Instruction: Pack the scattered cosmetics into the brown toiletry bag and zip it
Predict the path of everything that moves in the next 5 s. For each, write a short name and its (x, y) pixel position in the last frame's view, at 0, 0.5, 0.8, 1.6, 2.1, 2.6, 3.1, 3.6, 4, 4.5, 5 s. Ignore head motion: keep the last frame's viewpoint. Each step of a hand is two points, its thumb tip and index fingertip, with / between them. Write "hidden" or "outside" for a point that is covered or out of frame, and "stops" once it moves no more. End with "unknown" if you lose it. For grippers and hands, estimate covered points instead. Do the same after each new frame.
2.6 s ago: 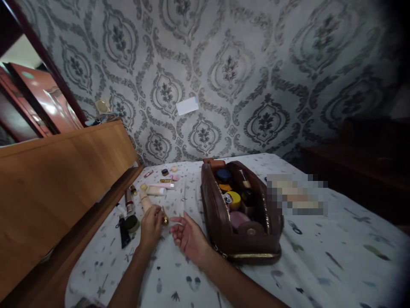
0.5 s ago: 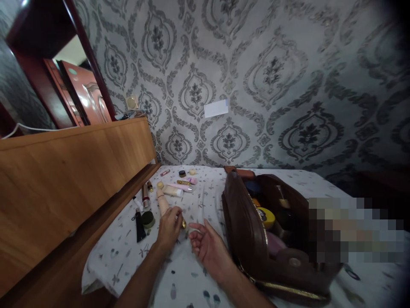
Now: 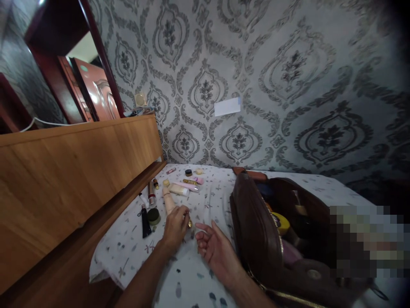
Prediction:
small cream jar with pale gold lid: (199, 171) (199, 171) (199, 171) (199, 171) (199, 171) (199, 171) (199, 176) (200, 182) (200, 189) (198, 206) (201, 213)
left hand: (186, 214)/(190, 215) (186, 214)/(189, 215) (186, 214)/(190, 215) (186, 214)/(190, 218) (187, 215)/(189, 218) (194, 176)/(197, 174) (206, 171)/(203, 168) unknown

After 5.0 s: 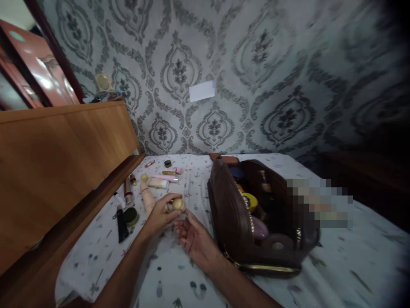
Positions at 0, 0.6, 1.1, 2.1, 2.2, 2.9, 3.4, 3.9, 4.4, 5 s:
small cream jar with pale gold lid: (179, 204) (184, 210) (185, 212) (185, 211) (185, 210) (176, 201) stops
small glass jar with black lid: (168, 163) (168, 163) (168, 163) (168, 163) (168, 163) (168, 163) (168, 163) (169, 162) (174, 161) (181, 216)
left hand: (181, 211)/(181, 197) (185, 215)/(183, 206) (185, 215)/(186, 205) (190, 217)/(186, 208) (189, 216)/(185, 208) (179, 205)/(177, 200) (170, 166)/(170, 164) (172, 162)/(170, 160) (178, 162)/(176, 158) (182, 224)/(182, 207)
right hand: (186, 213)/(183, 211) (193, 213)/(186, 215) (192, 206)/(183, 216) (188, 205)/(183, 216) (188, 205)/(183, 216) (187, 206)/(180, 214) (190, 208)/(181, 214) (196, 205)/(179, 215) (193, 208)/(180, 216) (189, 208)/(181, 216)

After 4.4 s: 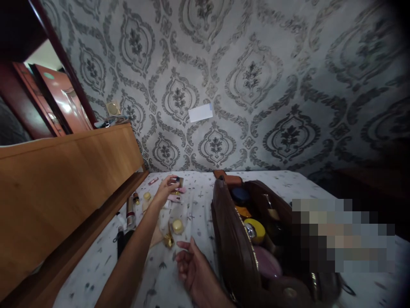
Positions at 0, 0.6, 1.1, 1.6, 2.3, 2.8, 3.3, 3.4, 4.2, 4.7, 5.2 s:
small glass jar with black lid: (176, 181) (181, 246) (180, 246) (175, 245) (174, 247) (173, 245) (173, 239) (177, 228) (273, 247) (279, 253) (267, 250)
left hand: (179, 182)/(177, 178) (181, 256)/(181, 234) (178, 256)/(181, 234) (174, 252)/(176, 231) (171, 250)/(174, 235) (169, 251)/(173, 233) (170, 241)/(171, 227) (177, 233)/(176, 216) (273, 259)/(276, 248) (277, 254)/(277, 246) (235, 206)/(236, 202)
right hand: (192, 237)/(179, 245) (188, 236)/(181, 246) (184, 236)/(181, 246) (178, 248)/(178, 240) (177, 252)/(179, 241) (179, 248)/(178, 242) (184, 251)/(180, 245) (184, 249)/(179, 246) (186, 249)/(179, 247) (185, 249)/(180, 248) (184, 246)/(178, 247)

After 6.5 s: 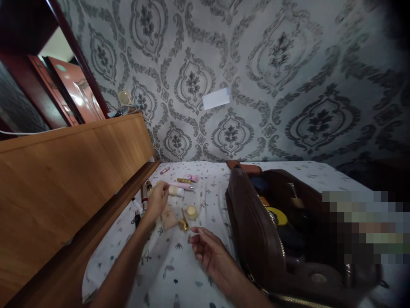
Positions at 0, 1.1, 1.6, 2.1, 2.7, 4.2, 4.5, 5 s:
small cream jar with pale gold lid: hidden (181, 199) (196, 229) (196, 231) (195, 230) (192, 227) (194, 228) (201, 204)
left hand: (166, 192)/(170, 190) (180, 206)/(182, 195) (195, 231)/(196, 222) (192, 229)/(197, 222) (192, 231)/(197, 221) (191, 229)/(194, 219) (192, 227)/(195, 219) (202, 205)/(199, 193)
right hand: (198, 229)/(193, 229) (199, 230)/(193, 228) (199, 225)/(195, 226) (198, 225)/(194, 226) (198, 227)/(197, 227) (199, 234)/(201, 225) stops

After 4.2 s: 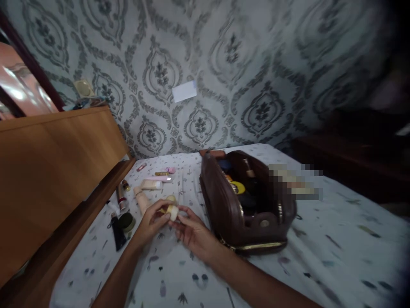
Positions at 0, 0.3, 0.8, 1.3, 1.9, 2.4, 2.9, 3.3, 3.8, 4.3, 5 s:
small cream jar with pale gold lid: (171, 199) (171, 199) (171, 199) (171, 199) (171, 199) (171, 199) (171, 199) (171, 199) (171, 199) (171, 202) (177, 206)
small cream jar with pale gold lid: (172, 212) (174, 213) (178, 189) (232, 161) (231, 169) stops
left hand: (171, 214)/(174, 205) (172, 212)/(174, 205) (178, 189)/(176, 179) (238, 161)/(239, 155) (233, 171)/(237, 165) (231, 172)/(233, 165) (232, 174)/(233, 165) (227, 153)/(235, 153) (169, 186)/(172, 187) (173, 203)/(173, 199) (176, 210)/(177, 196)
right hand: (178, 216)/(180, 209) (181, 215)/(179, 209) (182, 215)/(180, 210) (181, 215)/(179, 211) (182, 216)/(178, 214) (181, 214)/(178, 214) (182, 214)/(179, 214) (180, 215)/(178, 213) (179, 212)/(177, 212) (181, 211)/(177, 212) (181, 206)/(178, 209)

